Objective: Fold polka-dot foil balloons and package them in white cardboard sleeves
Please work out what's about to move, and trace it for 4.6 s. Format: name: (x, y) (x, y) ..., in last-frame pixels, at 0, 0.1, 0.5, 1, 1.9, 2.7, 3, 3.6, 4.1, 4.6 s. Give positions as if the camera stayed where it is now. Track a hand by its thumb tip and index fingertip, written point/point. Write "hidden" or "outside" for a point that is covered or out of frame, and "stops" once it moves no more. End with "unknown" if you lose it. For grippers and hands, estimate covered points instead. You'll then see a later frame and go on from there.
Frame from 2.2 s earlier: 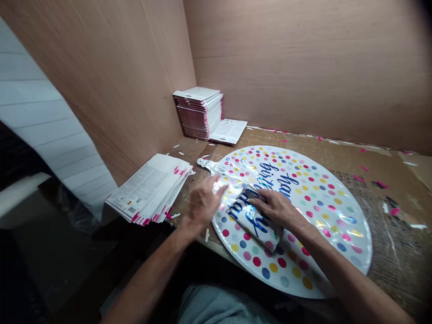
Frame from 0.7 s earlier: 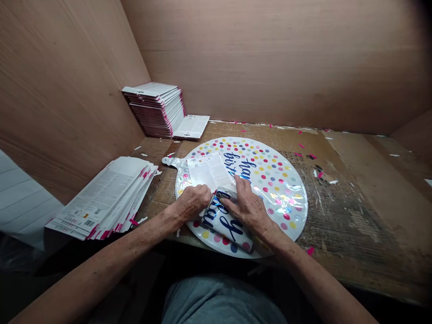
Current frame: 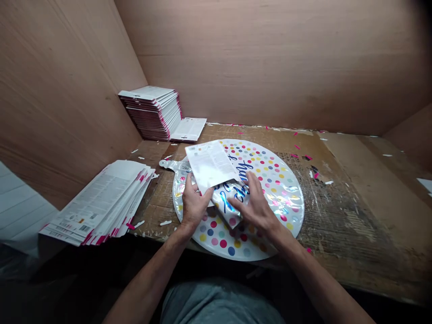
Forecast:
white cardboard sleeve: (210, 167) (218, 173) (216, 166) (220, 178) (249, 218) (256, 223) (258, 228) (257, 226) stops
left hand: (217, 189)/(200, 172) (221, 190)/(211, 177) (203, 173)/(232, 174) (208, 178)/(232, 178) (244, 206)/(244, 194) (255, 212)/(254, 202) (257, 215)/(258, 204) stops
right hand: (233, 199)/(241, 180) (237, 224)/(234, 199) (232, 226)/(219, 208) unknown

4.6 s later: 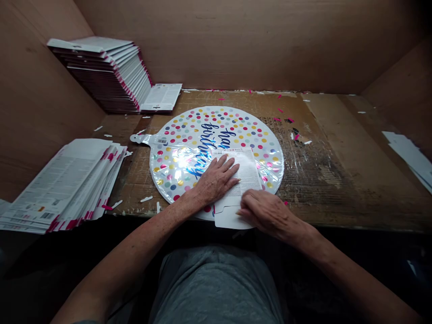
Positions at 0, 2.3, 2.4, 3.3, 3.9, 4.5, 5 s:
white cardboard sleeve: (236, 187) (159, 104) (158, 96) stops
polka-dot foil birthday balloon: (217, 157) (217, 157) (217, 157) (221, 159) (224, 161) (224, 162) (225, 165)
left hand: (239, 180)/(240, 169) (153, 107)/(153, 111) (149, 102)/(148, 106) (178, 176)/(183, 176) (151, 148)/(159, 145) (154, 143)/(157, 148) (148, 144)/(148, 145)
right hand: (242, 213)/(247, 214) (163, 199)/(159, 196) (165, 201)/(165, 201) unknown

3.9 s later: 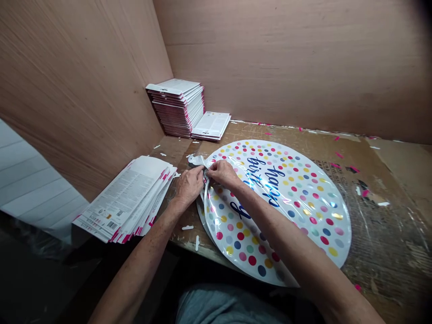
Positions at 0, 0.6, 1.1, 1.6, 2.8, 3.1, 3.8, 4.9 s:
polka-dot foil birthday balloon: (273, 202) (273, 204) (275, 209) (286, 209) (293, 211) (294, 188) (286, 168) (293, 171)
left hand: (201, 174)/(206, 170) (204, 168)/(203, 172) (198, 168)/(197, 169) (299, 253)/(282, 226) (287, 210)/(281, 190) (266, 188)/(275, 190) (256, 169)/(247, 159) (271, 151)/(260, 149)
right hand: (209, 173)/(208, 178) (201, 174)/(207, 178) (240, 163)/(242, 167) (303, 177)/(306, 183) (320, 260)/(297, 236) (319, 196)/(311, 201) (328, 176)/(325, 183) (354, 209)/(344, 212)

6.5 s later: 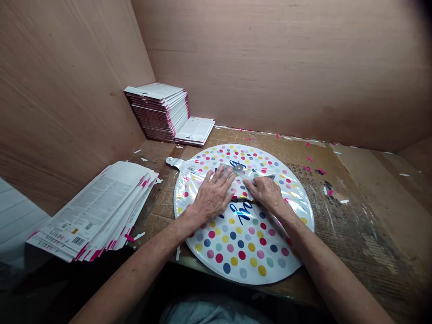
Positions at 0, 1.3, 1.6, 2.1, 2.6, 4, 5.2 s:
polka-dot foil birthday balloon: (241, 184) (232, 181) (226, 185) (231, 224) (244, 232) (234, 215) (232, 212)
white cardboard sleeve: (90, 207) (90, 207) (90, 207) (93, 208) (166, 178) (222, 176) (231, 177)
left hand: (228, 191)/(230, 176) (223, 180)/(215, 176) (223, 179)/(216, 175) (143, 191)/(138, 189) (163, 189)/(168, 188) (212, 198)/(215, 196) (207, 189)/(233, 179)
right hand: (247, 181)/(253, 190) (240, 171)/(245, 169) (232, 180)/(236, 179) (226, 207)/(241, 212) (243, 215)/(253, 221) (240, 194)/(246, 202) (234, 220)/(224, 206)

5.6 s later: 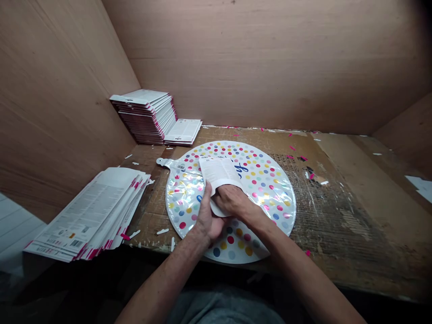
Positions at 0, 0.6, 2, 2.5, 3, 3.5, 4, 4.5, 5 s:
white cardboard sleeve: (220, 180) (248, 212) (249, 216) (243, 207) (240, 206) (217, 173) (183, 130) stops
left hand: (207, 180)/(226, 182) (244, 215)/(246, 203) (247, 255)/(245, 239) (238, 228)/(230, 221) (240, 222)/(232, 214) (208, 188)/(208, 191) (175, 136)/(173, 140) (172, 208)/(168, 216) (164, 204)/(166, 209)
right hand: (214, 200)/(211, 192) (260, 235)/(252, 230) (267, 266)/(259, 254) (256, 249)/(257, 231) (269, 248)/(258, 236) (215, 193)/(217, 198) (187, 248)/(192, 243) (159, 192)/(169, 194) (168, 182)/(173, 182)

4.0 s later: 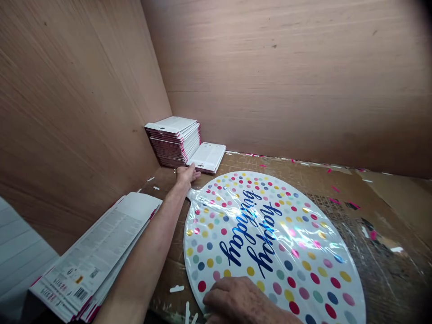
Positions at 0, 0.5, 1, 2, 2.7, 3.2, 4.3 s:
polka-dot foil birthday balloon: (267, 245) (267, 245) (273, 256) (282, 268) (288, 261) (281, 256) (291, 257)
left hand: (200, 164)/(198, 169) (190, 253)/(185, 262) (183, 251)/(184, 255) outside/(204, 323) (239, 293)/(231, 253) (232, 230)/(218, 205) outside
right hand: outside/(213, 316) (180, 233)/(189, 235) (189, 217)/(193, 216) (252, 213)/(256, 216) (311, 215)/(312, 203) (309, 216)/(306, 200) outside/(349, 296)

